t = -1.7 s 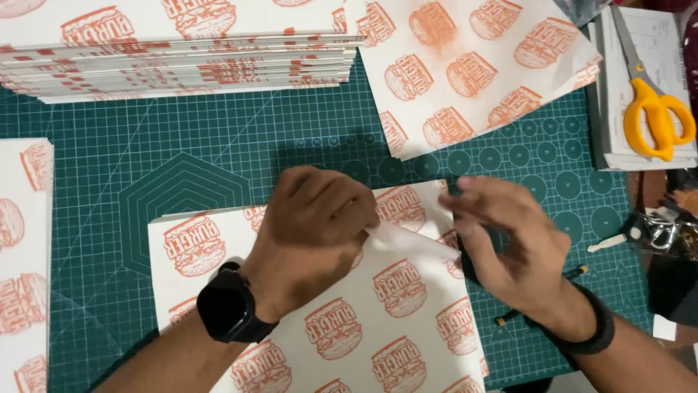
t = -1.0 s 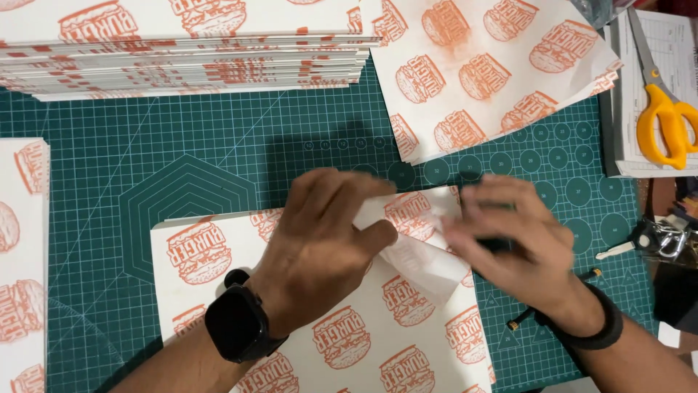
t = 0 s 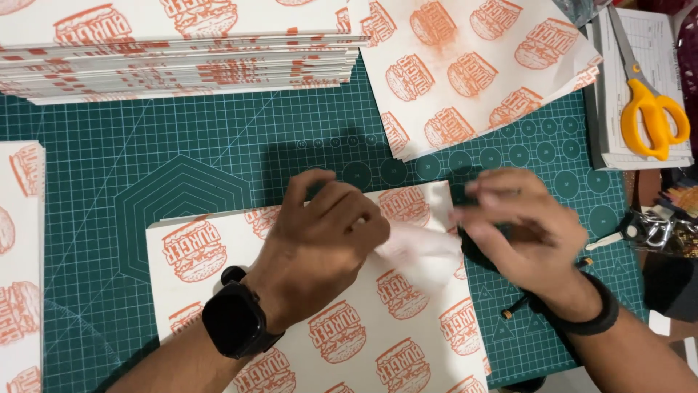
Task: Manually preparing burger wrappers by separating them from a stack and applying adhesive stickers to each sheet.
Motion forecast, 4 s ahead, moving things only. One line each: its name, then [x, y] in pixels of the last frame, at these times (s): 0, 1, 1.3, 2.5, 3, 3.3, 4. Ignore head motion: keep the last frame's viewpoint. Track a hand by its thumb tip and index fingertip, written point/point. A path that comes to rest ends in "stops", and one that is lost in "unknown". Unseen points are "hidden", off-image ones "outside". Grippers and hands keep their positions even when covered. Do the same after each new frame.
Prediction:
left hand: [349, 215]/[369, 236] [355, 216]/[370, 234] [363, 213]/[377, 233] [361, 210]/[374, 232] [358, 208]/[379, 231] [366, 219]/[378, 231] [362, 228]/[380, 236]
right hand: [470, 224]/[486, 202] [448, 211]/[464, 182] [441, 213]/[463, 181] [463, 252]/[455, 240] [473, 225]/[488, 193] [441, 222]/[463, 192] [441, 221]/[459, 198]

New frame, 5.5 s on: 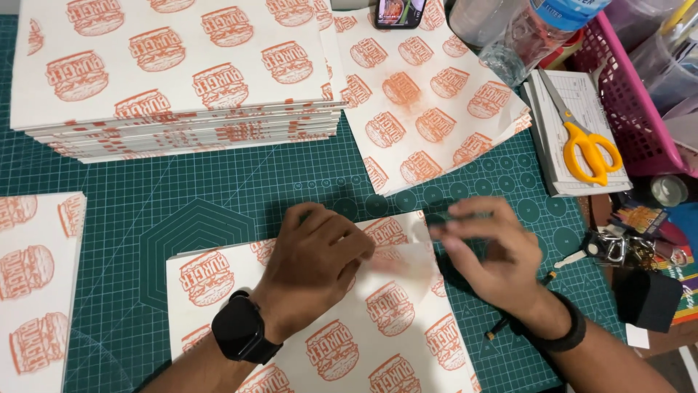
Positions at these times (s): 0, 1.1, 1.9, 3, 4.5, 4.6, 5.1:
left hand: [360, 245]/[366, 257] [348, 254]/[374, 233] [352, 255]/[362, 258] [355, 254]/[366, 259] [351, 245]/[356, 261] [352, 248]/[368, 247] [360, 247]/[361, 258]
right hand: [445, 238]/[451, 231] [432, 234]/[435, 218] [419, 238]/[420, 228] [417, 245]/[422, 221] [434, 236]/[439, 222] [411, 244]/[416, 217] [435, 248]/[447, 236]

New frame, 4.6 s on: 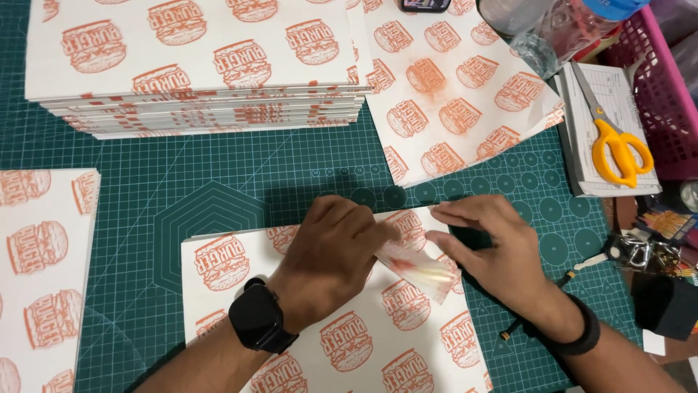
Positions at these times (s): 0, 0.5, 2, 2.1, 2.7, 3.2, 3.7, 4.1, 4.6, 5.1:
left hand: [372, 239]/[389, 239] [380, 237]/[382, 250] [361, 251]/[377, 255] [366, 250]/[380, 253] [362, 243]/[377, 253] [363, 248]/[380, 253] [358, 242]/[375, 251] [362, 246]/[376, 248] [369, 250]/[377, 249] [369, 248]/[381, 247]
right hand: [432, 237]/[439, 209] [457, 242]/[471, 231] [434, 239]/[441, 230] [435, 260]/[450, 247] [461, 236]/[466, 233] [455, 255]/[462, 247] [460, 251]/[465, 242] [440, 251]/[455, 237] stops

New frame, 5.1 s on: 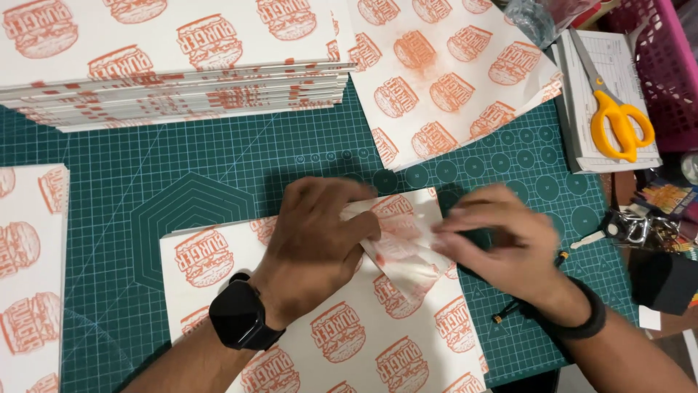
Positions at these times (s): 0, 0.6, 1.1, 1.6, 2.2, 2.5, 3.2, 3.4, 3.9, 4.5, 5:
left hand: [359, 237]/[371, 236] [351, 227]/[378, 221] [353, 220]/[364, 237] [346, 230]/[361, 241] [359, 224]/[372, 240] [359, 221]/[376, 233] [346, 245]/[366, 241] [341, 229]/[364, 243] [344, 237]/[363, 244] [359, 224]/[370, 240] [364, 216]/[377, 238]
right hand: [434, 242]/[449, 224] [446, 213]/[453, 199] [456, 214]/[463, 204] [447, 218]/[454, 203] [427, 221]/[433, 196] [449, 215]/[457, 190] [421, 226]/[432, 213] [450, 218]/[458, 201] [445, 218]/[453, 194] [441, 216]/[457, 185] [456, 218]/[478, 199]

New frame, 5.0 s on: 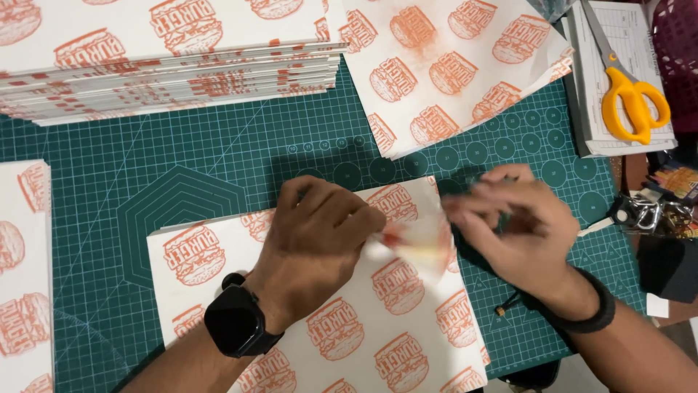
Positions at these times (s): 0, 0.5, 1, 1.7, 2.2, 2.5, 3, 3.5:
left hand: [359, 210]/[372, 232] [358, 212]/[370, 233] [356, 218]/[371, 230] [356, 232]/[372, 230] [346, 236]/[364, 232] [345, 228]/[375, 221] [345, 228]/[381, 208] [360, 222]/[377, 225]
right hand: [457, 210]/[480, 190] [458, 210]/[470, 197] [447, 206]/[460, 176] [433, 199]/[434, 192] [434, 207]/[435, 197] [427, 209]/[436, 180] [429, 210]/[436, 176] [439, 291]/[475, 201]

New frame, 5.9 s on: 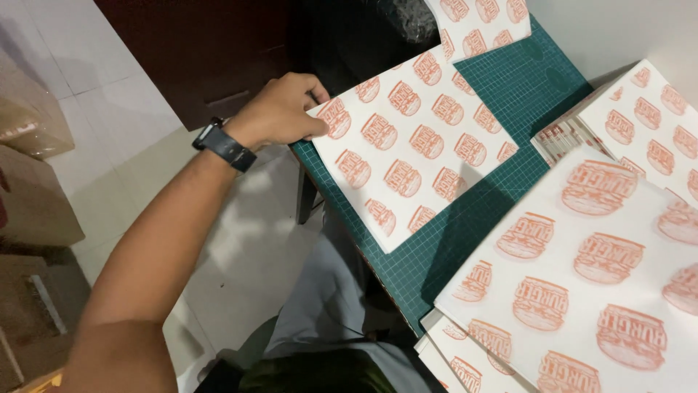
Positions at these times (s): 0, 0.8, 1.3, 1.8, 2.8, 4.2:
batch of burger wrapper sheets: hidden hidden [405, 166] [384, 170] [369, 171] [506, 117]
thin stack of burger wrapper sheets: [412, 144] [303, 190] hidden hidden hidden [484, 127]
left hand: [323, 132]/[327, 112] [243, 134]/[267, 137] [273, 191]/[280, 177] [286, 190]/[278, 176] [291, 185]/[276, 167] [388, 103]/[370, 83]

